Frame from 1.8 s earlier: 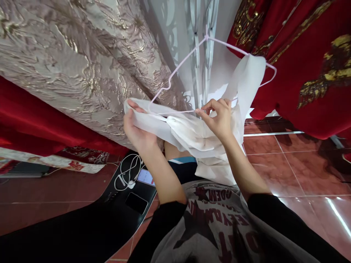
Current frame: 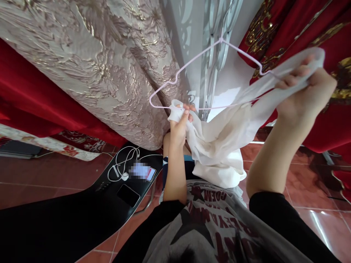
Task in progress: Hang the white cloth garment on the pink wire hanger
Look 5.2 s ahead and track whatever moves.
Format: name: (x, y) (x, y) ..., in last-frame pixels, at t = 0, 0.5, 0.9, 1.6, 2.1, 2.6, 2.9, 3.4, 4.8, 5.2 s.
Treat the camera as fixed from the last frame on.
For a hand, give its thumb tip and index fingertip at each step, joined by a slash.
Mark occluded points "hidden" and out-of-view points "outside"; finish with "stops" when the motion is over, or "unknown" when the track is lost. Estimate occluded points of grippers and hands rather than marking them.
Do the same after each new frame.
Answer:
white cloth garment: (222, 135) (212, 141) (207, 142) (208, 138) (206, 142) (207, 144) (209, 144) (210, 145) (205, 143) (204, 143)
pink wire hanger: (219, 79) (225, 77) (227, 82) (230, 81) (226, 83) stops
left hand: (190, 109)/(186, 111) (198, 111)/(194, 113) (166, 118)/(165, 114) (186, 88)/(182, 94) (176, 82)/(181, 88) unknown
right hand: (303, 71)/(298, 59) (221, 103)/(214, 106) (223, 109)/(218, 111) (224, 110)/(219, 111) (220, 111)/(216, 112) stops

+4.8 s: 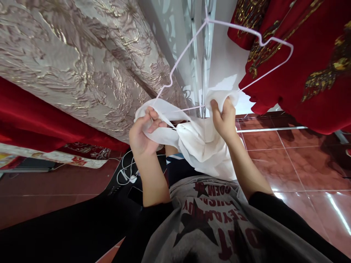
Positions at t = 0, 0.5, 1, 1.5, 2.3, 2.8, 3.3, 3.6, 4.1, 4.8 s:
white cloth garment: (201, 139) (199, 139) (202, 131) (214, 133) (209, 130) (211, 129) (212, 129) (209, 130) (212, 129) (214, 129)
pink wire hanger: (217, 70) (215, 70) (217, 70) (211, 68) (199, 65) (201, 63) (200, 63) (199, 64) (205, 62) (209, 65)
left hand: (148, 115)/(149, 112) (147, 109)/(154, 106) (167, 85)/(170, 85) unknown
right hand: (215, 102)/(211, 104) (214, 103)/(211, 105) (215, 103)/(213, 107) (274, 76)/(279, 75) (223, 110)/(226, 110) (281, 67)/(280, 59) (250, 65)/(241, 59) (234, 55)/(236, 60) (237, 61)/(261, 42) (206, 93)/(208, 97)

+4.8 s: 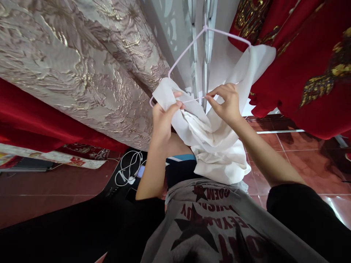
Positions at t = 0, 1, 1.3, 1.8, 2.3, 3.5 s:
white cloth garment: (214, 131) (216, 136) (216, 137) (218, 135) (221, 131) (198, 133)
pink wire hanger: (210, 69) (204, 71) (203, 72) (204, 72) (201, 70) (212, 75)
left hand: (180, 102)/(181, 97) (178, 107)/(180, 109) (177, 106)/(179, 109) (176, 106)/(178, 108) (173, 104)/(175, 106) (137, 98)/(136, 108)
right hand: (206, 96)/(208, 99) (244, 96)/(254, 84) (237, 95)/(235, 102) (255, 77)/(247, 82) unknown

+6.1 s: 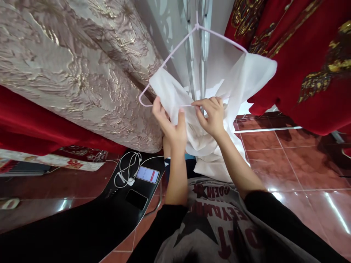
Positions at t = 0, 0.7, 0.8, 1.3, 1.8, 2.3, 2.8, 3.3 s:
white cloth garment: (206, 140) (205, 139) (206, 140) (211, 133) (212, 134) (219, 124) (214, 132) (218, 139)
pink wire hanger: (203, 72) (201, 72) (201, 73) (201, 69) (198, 72) (204, 69) (208, 69) (211, 67)
left hand: (182, 108)/(160, 96) (131, 112)/(126, 114) (143, 117)/(138, 115) (165, 107)/(169, 111) (161, 107)/(167, 110) (165, 107)/(169, 111) (166, 106)/(169, 111) (171, 106)/(174, 109)
right hand: (198, 108)/(193, 107) (200, 110)/(194, 110) (200, 111)/(193, 111) (259, 90)/(278, 69) (235, 97)/(232, 108) (294, 28)/(300, 46) (269, 82)/(254, 78) (268, 93)/(254, 108)

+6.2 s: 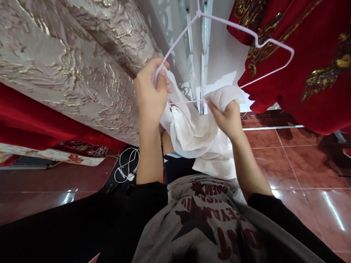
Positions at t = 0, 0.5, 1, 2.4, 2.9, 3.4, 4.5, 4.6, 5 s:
white cloth garment: (202, 131) (216, 128) (215, 121) (209, 132) (209, 133) (209, 135) (214, 125) (217, 121) (215, 125)
pink wire hanger: (213, 61) (206, 57) (202, 57) (207, 63) (210, 62) (207, 63) (202, 62) (201, 63) (198, 63)
left hand: (162, 73)/(171, 68) (153, 74)/(166, 70) (152, 73)/(166, 68) (154, 83)/(148, 62) unknown
right hand: (209, 103)/(211, 106) (278, 68)/(285, 65) (243, 55)/(238, 47) (197, 98)/(196, 101) (196, 99)/(195, 100) (195, 102)/(192, 104) (268, 86)/(286, 67) unknown

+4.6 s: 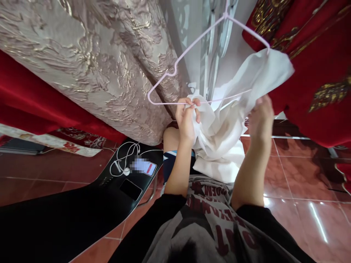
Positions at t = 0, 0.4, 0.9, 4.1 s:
white cloth garment: (228, 123) (225, 127) (225, 126) (214, 139)
pink wire hanger: (220, 64) (217, 65) (218, 64) (228, 64)
left hand: (194, 103)/(190, 106) (192, 103)/(186, 105) (191, 104)/(184, 105) (181, 116)/(174, 103)

